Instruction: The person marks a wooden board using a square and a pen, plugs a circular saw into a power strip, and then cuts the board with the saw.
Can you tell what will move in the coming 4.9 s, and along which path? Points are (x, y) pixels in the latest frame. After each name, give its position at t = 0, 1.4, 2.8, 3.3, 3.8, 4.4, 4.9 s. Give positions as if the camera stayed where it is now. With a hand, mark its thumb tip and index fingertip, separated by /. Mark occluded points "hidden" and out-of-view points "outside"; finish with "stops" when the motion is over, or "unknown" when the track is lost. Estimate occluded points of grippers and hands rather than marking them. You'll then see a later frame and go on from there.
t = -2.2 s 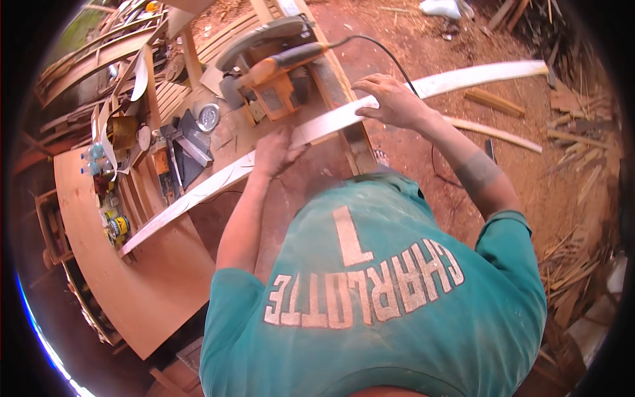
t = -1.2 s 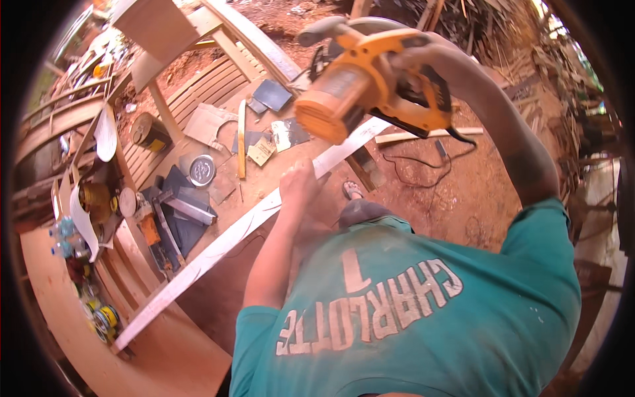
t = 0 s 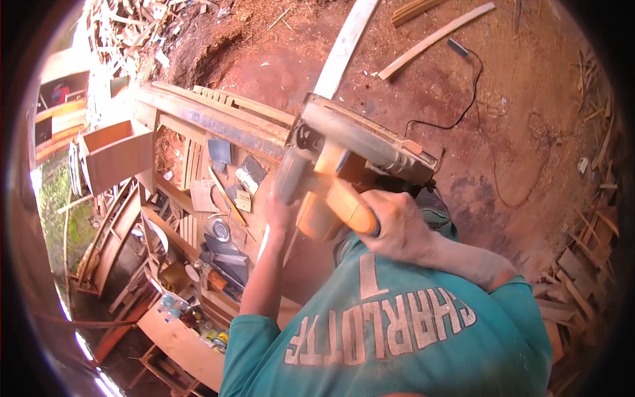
orange circular saw: (349, 169) (349, 169) (328, 163) (312, 156) (398, 124) (468, 160) (365, 177)
long white wooden board: (270, 228) (273, 193) (304, 125) (266, 284) (291, 183) (279, 204) (282, 207)
left hand: (297, 198)/(282, 189) (291, 200)/(279, 188) (301, 211)/(288, 198) (303, 209)/(291, 197) (304, 194)/(280, 183) (285, 218)/(270, 213) (292, 213)/(278, 209)
right hand: (359, 223)/(360, 205) (344, 227)/(354, 220) (329, 232)/(331, 209) (311, 222)/(313, 202) (416, 162)/(415, 146) (481, 186)/(480, 171) (400, 226)/(396, 208)

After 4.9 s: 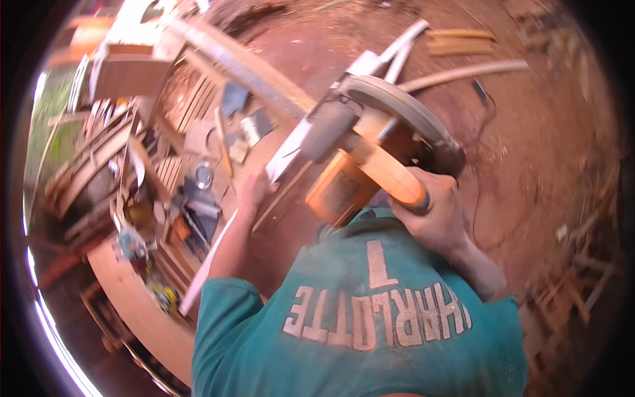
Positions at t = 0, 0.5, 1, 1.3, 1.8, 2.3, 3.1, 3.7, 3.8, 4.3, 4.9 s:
orange circular saw: (382, 144) (364, 148) (366, 152) (362, 153) (353, 153) (360, 166) (343, 165) (339, 161) (339, 162) (340, 160) (336, 157)
long white wooden board: (273, 171) (248, 211) (246, 212) (245, 211) (245, 209) (268, 155) (242, 165) (236, 161) (239, 162) (254, 168) (260, 166)
left hand: (280, 180)/(268, 172) (295, 172)/(278, 166) (294, 175)/(277, 171) (294, 175)/(278, 171) (285, 180)/(270, 174) (254, 191)/(243, 179) (226, 195)/(226, 192) (228, 196)/(227, 194) (231, 196)/(230, 193) (237, 191)/(237, 188) (244, 192)/(241, 187)
right hand: (399, 200)/(400, 182) (400, 168)/(403, 163) (395, 172)/(400, 171) (393, 175)/(398, 176) (370, 199)/(371, 183) (343, 234)/(352, 214) (324, 223)/(336, 209) (320, 221)/(332, 206) (321, 223)/(332, 207) (322, 218)/(333, 202) (316, 217)/(328, 198)

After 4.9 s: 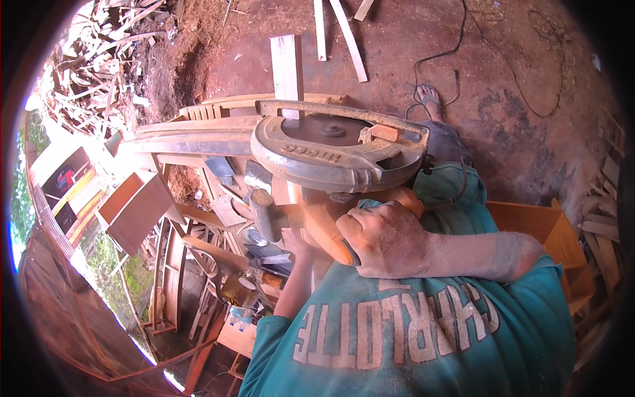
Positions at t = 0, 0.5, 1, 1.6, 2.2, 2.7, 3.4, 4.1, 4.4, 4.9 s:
orange circular saw: (335, 177) (325, 176) (318, 174) (306, 164) (486, 80) (395, 166) (365, 161) (353, 163) stops
long white wooden board: (295, 193) (295, 190) (294, 188) (324, 262) (306, 157) (306, 208) (300, 174) (290, 191) stops
left hand: (298, 224)/(293, 221) (311, 223)/(302, 221) (318, 222)/(306, 219) (320, 209)/(303, 203) (320, 159)/(298, 166) (321, 211)/(301, 214) (310, 210)/(300, 212) (303, 219)/(293, 218) (302, 219)/(292, 216) (308, 219)/(297, 216)
right hand: (356, 251)/(354, 231) (348, 250)/(345, 230) (340, 247)/(336, 229) (325, 232)/(320, 210) (509, 141)/(511, 124) (438, 219)/(432, 199) (386, 239)/(386, 221) (378, 243)/(379, 228) (374, 238)/(377, 223) (373, 244)/(373, 224)

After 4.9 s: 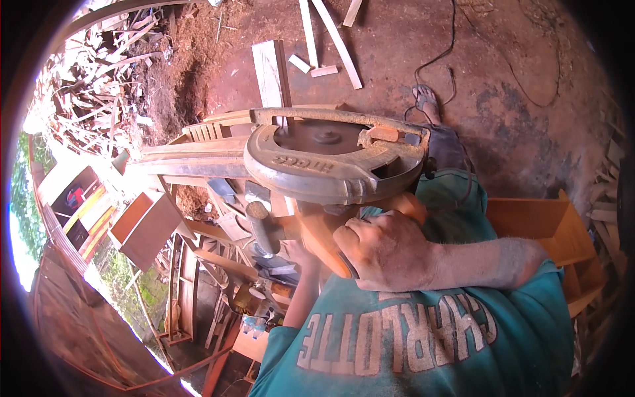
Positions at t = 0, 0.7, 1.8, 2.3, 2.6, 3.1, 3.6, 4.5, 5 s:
orange circular saw: (331, 186) (325, 183) (304, 181) (299, 168) (320, 138) (425, 117) (335, 214) (337, 192) (331, 194)
long white wooden board: (290, 205) (287, 202) (291, 194) (325, 255) (305, 204) (300, 178) (312, 228) (300, 196) (293, 211)
left hand: (310, 230)/(299, 229) (318, 228)/(307, 227) (323, 222)/(312, 222) (318, 218)/(306, 219) (317, 213)/(302, 217) (313, 175)/(297, 184) (323, 236)/(302, 232) (313, 244)/(297, 233) (317, 243)/(300, 229)
right hand: (359, 261)/(356, 243) (352, 262)/(346, 239) (330, 255)/(321, 234) (308, 238)/(309, 219) (358, 185)/(357, 165) (464, 154)/(461, 126) (386, 253)/(378, 234) (361, 264)/(360, 252) (355, 263)/(357, 249)

